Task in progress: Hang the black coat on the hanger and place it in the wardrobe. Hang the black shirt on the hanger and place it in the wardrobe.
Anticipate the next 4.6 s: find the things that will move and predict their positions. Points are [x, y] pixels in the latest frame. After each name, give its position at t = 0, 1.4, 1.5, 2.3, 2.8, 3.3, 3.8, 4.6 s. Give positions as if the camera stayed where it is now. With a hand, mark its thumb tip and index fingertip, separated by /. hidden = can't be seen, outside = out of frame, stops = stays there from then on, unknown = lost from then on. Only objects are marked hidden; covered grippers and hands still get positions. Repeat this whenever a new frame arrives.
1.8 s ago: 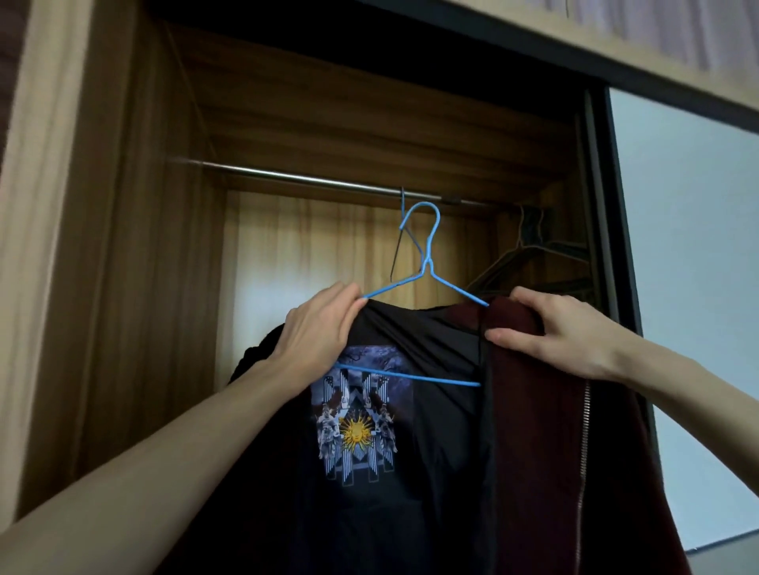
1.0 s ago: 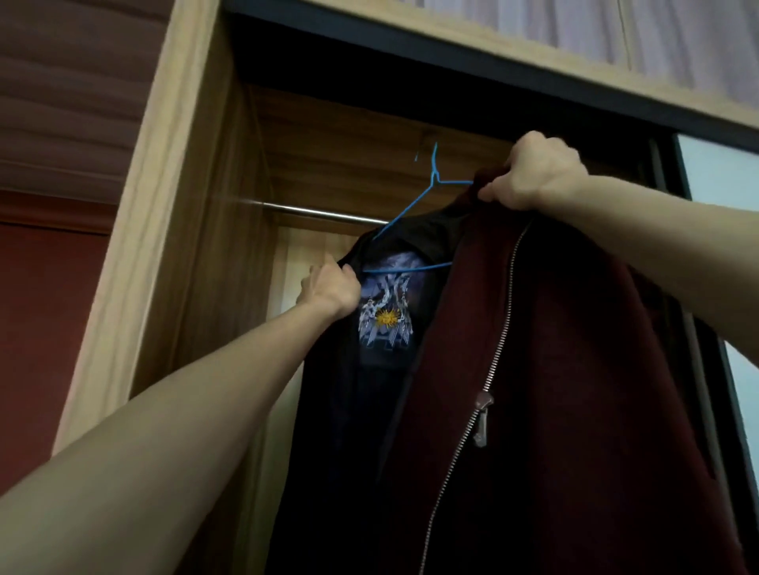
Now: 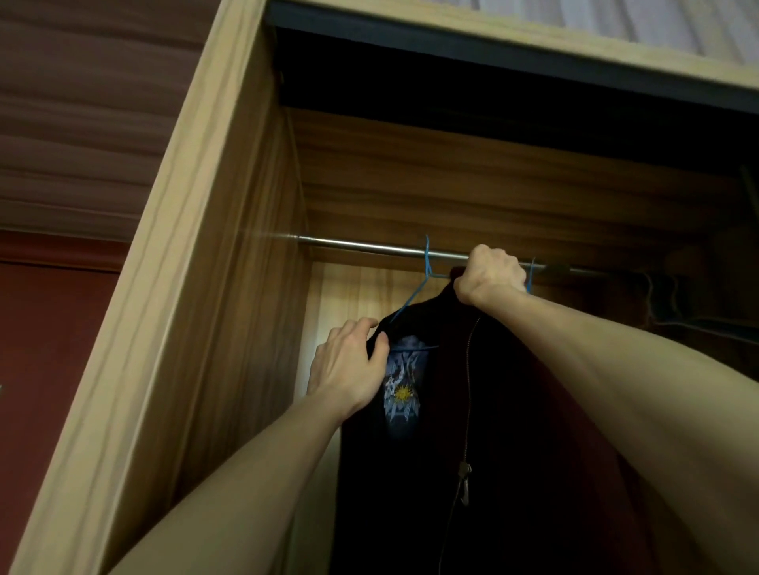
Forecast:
maroon zippered jacket with black lining: [474, 439] [543, 559] [543, 559] [543, 559] [543, 559] hidden hidden hidden
blue wire hanger: [425, 282] [434, 295] [434, 295] [434, 295] hidden hidden hidden hidden
left hand: [382, 330]/[376, 318] [404, 370]/[393, 347] [411, 393]/[395, 357] unknown
right hand: [464, 281]/[476, 271] [536, 301]/[527, 282] [546, 342]/[536, 304] outside unknown

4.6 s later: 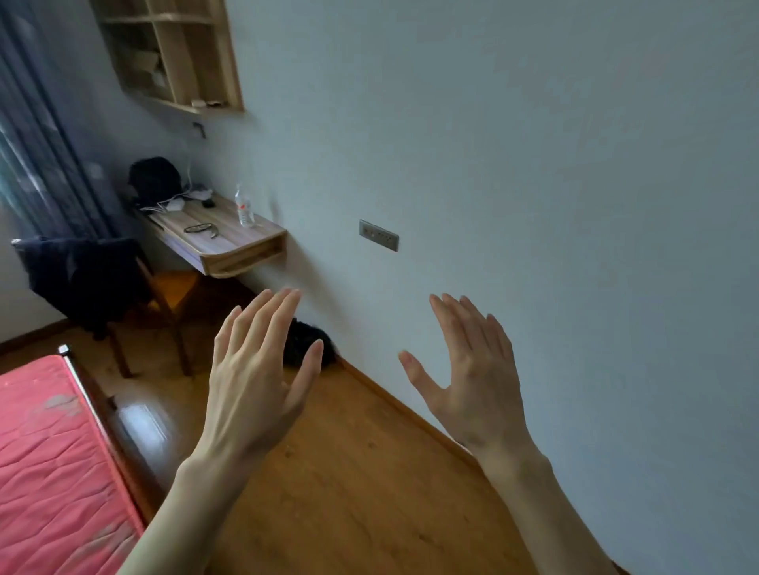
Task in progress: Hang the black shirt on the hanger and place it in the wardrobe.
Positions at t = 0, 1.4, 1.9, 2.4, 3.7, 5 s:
black buttoned coat: [83, 279] [83, 279] [83, 279] [83, 279] [83, 272] [66, 239]
left hand: [316, 341]/[293, 293] [161, 230]/[132, 217] [93, 218]/[69, 208] [60, 209]/[42, 203] [42, 251]/[33, 241] outside
right hand: [406, 350]/[436, 296] [219, 206]/[219, 193] [147, 200]/[153, 189] [111, 193]/[117, 182] [84, 242]/[88, 234] [52, 181]/[51, 178]

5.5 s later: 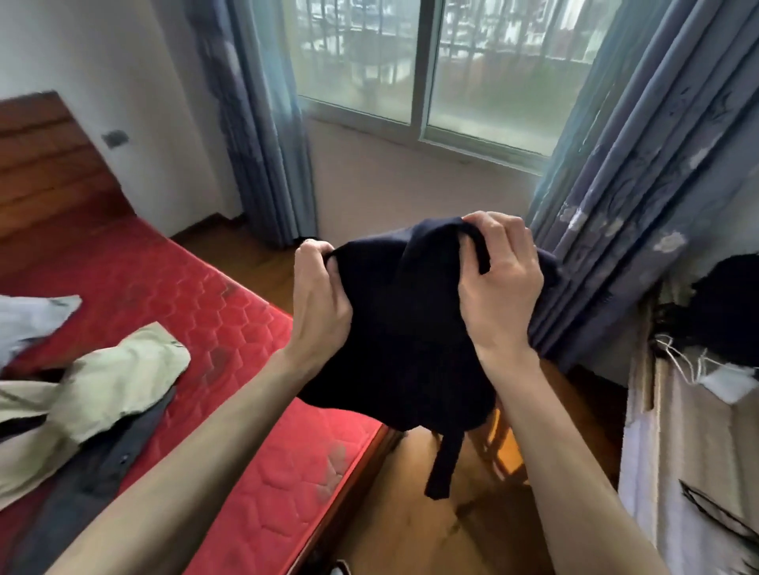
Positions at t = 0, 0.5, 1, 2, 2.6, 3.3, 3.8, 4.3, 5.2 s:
black buttoned coat: [403, 332] [122, 463] outside outside hidden hidden hidden hidden hidden
left hand: [330, 261]/[337, 256] [3, 361]/[9, 403] outside unknown
right hand: [473, 233]/[472, 221] [185, 285]/[175, 273] outside outside unknown

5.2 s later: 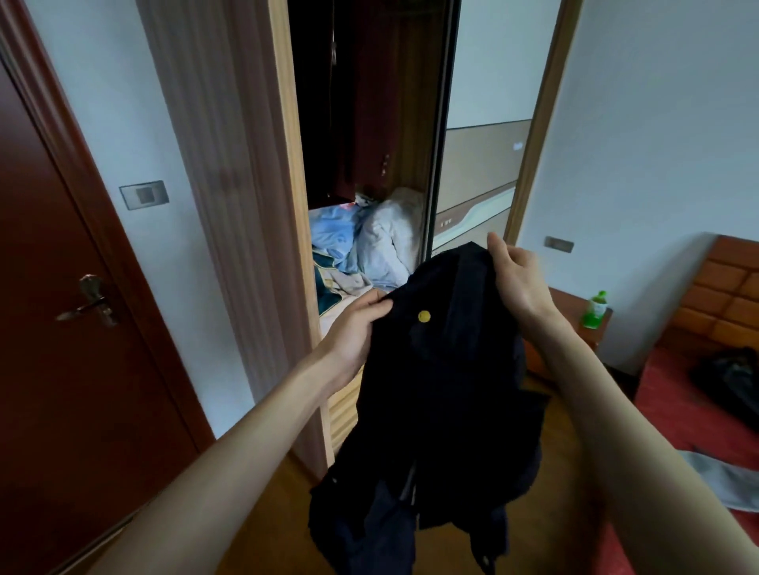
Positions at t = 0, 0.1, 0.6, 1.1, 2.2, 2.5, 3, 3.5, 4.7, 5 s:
black buttoned coat: [439, 403] [439, 388] [459, 325] [446, 295] [419, 242] [424, 234] [445, 221] [444, 212] [417, 174] [419, 156]
left hand: [395, 306]/[399, 312] [404, 290]/[410, 296] [450, 222]/[447, 221] [433, 219]/[432, 212] [392, 216]/[394, 222] [394, 201]/[404, 200] [392, 221]/[392, 217] [411, 192]/[405, 187] [382, 115]/[370, 127] [392, 87]/[388, 98]
right hand: [490, 229]/[490, 270] [493, 226]/[502, 263] [497, 218]/[499, 230] [468, 252]/[452, 240] [418, 180]/[421, 178] [425, 175]/[433, 183] [443, 157]/[434, 171] [445, 163]/[445, 171] [430, 113]/[429, 120] [433, 89]/[432, 99]

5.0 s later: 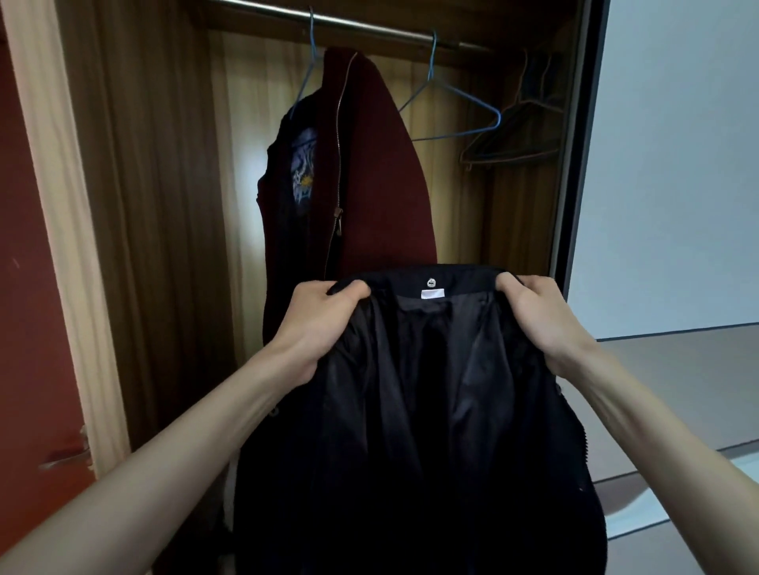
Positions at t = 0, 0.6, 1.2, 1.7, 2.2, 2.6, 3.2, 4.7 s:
black buttoned coat: [421, 427] [425, 321] [402, 271] [375, 254] [368, 256] [367, 254] [367, 309] outside
blue wire hanger: [436, 109] [436, 109] [436, 109] [433, 106] [428, 93] [434, 72] [477, 182] [517, 536]
left hand: [370, 284]/[368, 300] [426, 184]/[406, 200] [446, 141]/[410, 181] [432, 142]/[400, 165] [411, 140]/[379, 161] [411, 141]/[372, 159] [404, 173]/[366, 197] [329, 367]/[308, 368]
right hand: [491, 282]/[487, 303] [493, 255]/[471, 250] [481, 165]/[480, 168] [478, 101]/[501, 89] [458, 86]/[455, 97] [464, 65]/[456, 82] [481, 185]/[478, 194] [476, 455]/[510, 521]

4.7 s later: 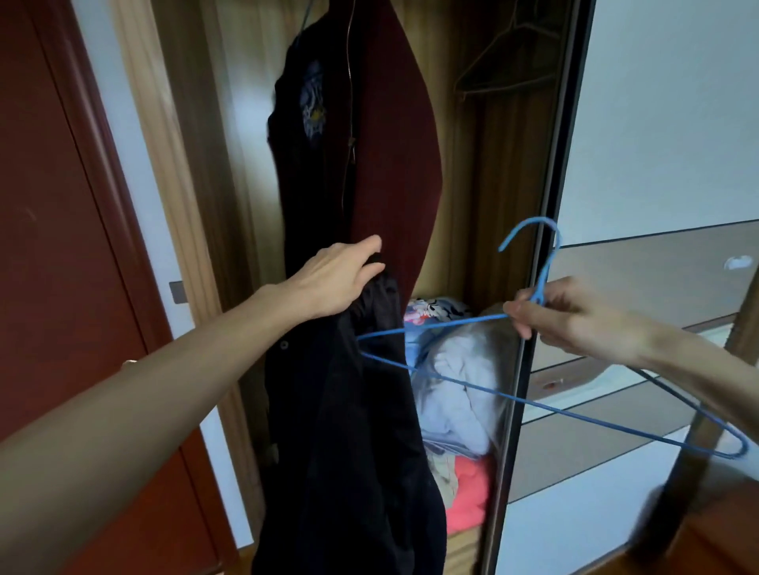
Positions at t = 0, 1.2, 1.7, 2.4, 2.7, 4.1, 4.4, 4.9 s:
black buttoned coat: [350, 433] [405, 446] [400, 444] [404, 456] [410, 447] [471, 460] [470, 440] [490, 449]
blue wire hanger: [536, 350] [507, 383] [481, 357] [446, 352] [430, 364] [508, 332] [514, 303] [517, 313]
left hand: [384, 265]/[367, 266] [422, 310]/[399, 324] [409, 283]/[383, 304] [378, 283]/[364, 288] [357, 316]/[356, 337] [415, 309]/[404, 317] [415, 290]/[409, 284] [446, 295]/[431, 299]
right hand: [508, 304]/[533, 338] [451, 315]/[456, 345] [430, 398]/[427, 377] [483, 416]/[472, 401] [521, 364]/[513, 360] [522, 342]/[531, 326] [517, 309]/[534, 327] [538, 309]/[554, 324]

